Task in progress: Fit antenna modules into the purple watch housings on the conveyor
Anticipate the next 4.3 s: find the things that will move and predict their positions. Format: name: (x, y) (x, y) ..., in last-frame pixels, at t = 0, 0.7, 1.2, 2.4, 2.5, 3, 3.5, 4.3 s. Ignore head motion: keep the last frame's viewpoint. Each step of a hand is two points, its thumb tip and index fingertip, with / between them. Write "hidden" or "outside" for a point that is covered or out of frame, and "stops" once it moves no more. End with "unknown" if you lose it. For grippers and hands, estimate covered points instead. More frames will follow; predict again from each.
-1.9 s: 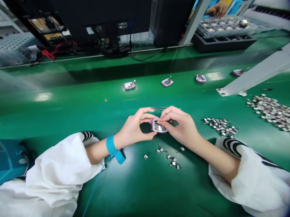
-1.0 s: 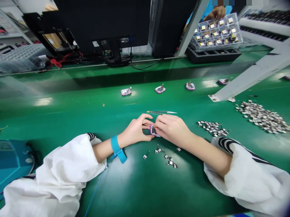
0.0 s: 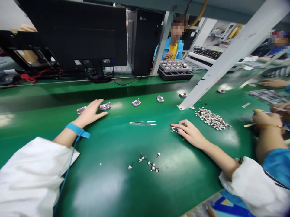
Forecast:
purple watch housing: (82, 110) (76, 113) stops
purple watch housing: (105, 107) (116, 118) (131, 135) (125, 130) (125, 130) (128, 131) stops
bunch of small antenna modules: (178, 131) (122, 165) (126, 164) stops
left hand: (106, 112)/(103, 101) (122, 122)/(121, 109) (123, 139)/(127, 132) (125, 134)/(127, 133) (125, 134)/(127, 133) (127, 136)/(129, 136) stops
right hand: (179, 130)/(172, 125) (117, 154)/(112, 150) (134, 139)/(133, 126) (130, 133)/(130, 134) (130, 135)/(130, 131) (130, 138)/(127, 125) (130, 139)/(129, 129) (130, 138)/(129, 129)

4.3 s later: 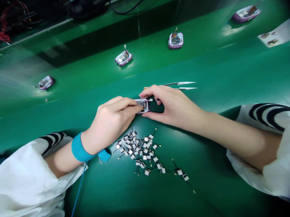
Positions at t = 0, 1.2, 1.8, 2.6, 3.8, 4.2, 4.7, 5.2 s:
purple watch housing: (142, 106) (140, 107) (135, 108) (137, 109) (144, 115) (144, 117) (141, 111) (141, 112)
small black pressing tool: (159, 101) (173, 97) (149, 107) (147, 104) hidden hidden hidden hidden
left hand: (138, 112)/(143, 109) (139, 112)/(142, 110) (137, 111)/(137, 114) (139, 111)/(140, 112) (143, 123)/(150, 92) (141, 125)/(147, 92) (141, 121)/(139, 92) (142, 123)/(136, 95)
right hand: (144, 114)/(141, 100) (166, 101)/(163, 97) (145, 109)/(152, 112) (142, 104)/(154, 110) (152, 111)/(153, 111) (148, 109)/(152, 111) (150, 101)/(148, 104) (143, 101)/(145, 103)

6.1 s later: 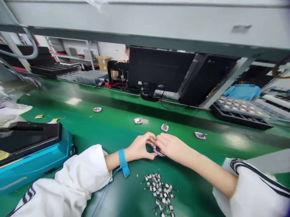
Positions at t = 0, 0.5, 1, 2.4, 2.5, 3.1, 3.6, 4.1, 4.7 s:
purple watch housing: (159, 150) (121, 118) stops
purple watch housing: (138, 121) (139, 120) (159, 153) stops
left hand: (157, 156)/(158, 140) (120, 114)/(118, 112) (161, 174)/(164, 177) (162, 154)/(163, 154) (163, 155)/(164, 155) stops
right hand: (158, 144)/(158, 146) (136, 119)/(136, 115) (162, 161)/(161, 145) (162, 160)/(162, 147) (162, 160)/(162, 148) (162, 160)/(162, 151) (162, 160)/(163, 151) (162, 160)/(163, 152) (177, 152)/(171, 145)

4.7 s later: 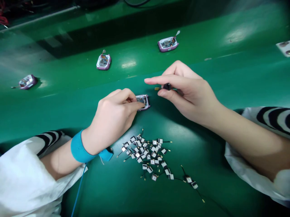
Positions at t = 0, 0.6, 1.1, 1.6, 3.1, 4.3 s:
purple watch housing: (142, 102) (139, 103) (137, 104) (136, 105) (136, 111) (128, 112)
small black pressing tool: (167, 87) (154, 97) (148, 101) (150, 99) hidden hidden
left hand: (141, 107)/(144, 106) (137, 107)/(141, 109) (138, 106)/(140, 109) (139, 106)/(142, 108) (142, 121)/(145, 85) (144, 118)/(140, 89)
right hand: (157, 91)/(147, 82) (149, 101)/(155, 101) (148, 98)/(152, 105) (149, 99)/(159, 107) (149, 105)/(149, 108) (143, 105)/(141, 105)

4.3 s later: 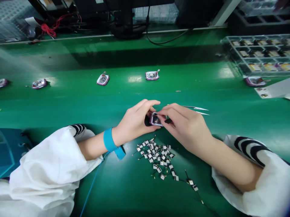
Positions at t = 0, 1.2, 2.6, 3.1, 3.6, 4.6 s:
purple watch housing: (157, 119) (158, 121) (63, 86) (56, 87) stops
purple watch housing: (103, 80) (103, 80) (82, 82) (140, 113) (140, 118) (144, 118)
purple watch housing: (152, 75) (152, 75) (152, 75) (152, 75) (129, 77) (151, 98)
left hand: (159, 126)/(161, 105) (161, 129)/(159, 111) (61, 80)/(55, 78) (142, 138)/(153, 147) (146, 146)/(148, 145) (142, 122)/(145, 121)
right hand: (162, 116)/(160, 116) (159, 116)/(162, 119) (86, 85)/(85, 79) (143, 122)/(139, 111) (128, 77)/(129, 72) (146, 124)/(144, 111)

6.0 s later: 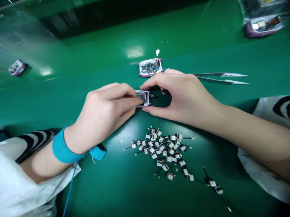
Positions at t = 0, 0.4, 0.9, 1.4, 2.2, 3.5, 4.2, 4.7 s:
purple watch housing: (142, 98) (142, 98) (142, 98) (139, 99) (138, 100) (149, 111) (150, 114) (146, 112)
small black pressing tool: (165, 92) (166, 91) (171, 74) (155, 89) (151, 100) hidden hidden hidden
left hand: (140, 105)/(142, 106) (140, 105)/(143, 105) (140, 104)/(143, 106) (139, 103)/(139, 108) (139, 103)/(139, 108) (148, 120)/(155, 73) (152, 125)/(151, 76) (153, 125)/(143, 78)
right hand: (145, 108)/(142, 94) (145, 108)/(142, 94) (165, 78)/(154, 84) (149, 94)/(154, 95) (147, 97)/(159, 108) (160, 106)/(157, 110) (162, 103)/(148, 104) (148, 99)/(145, 99)

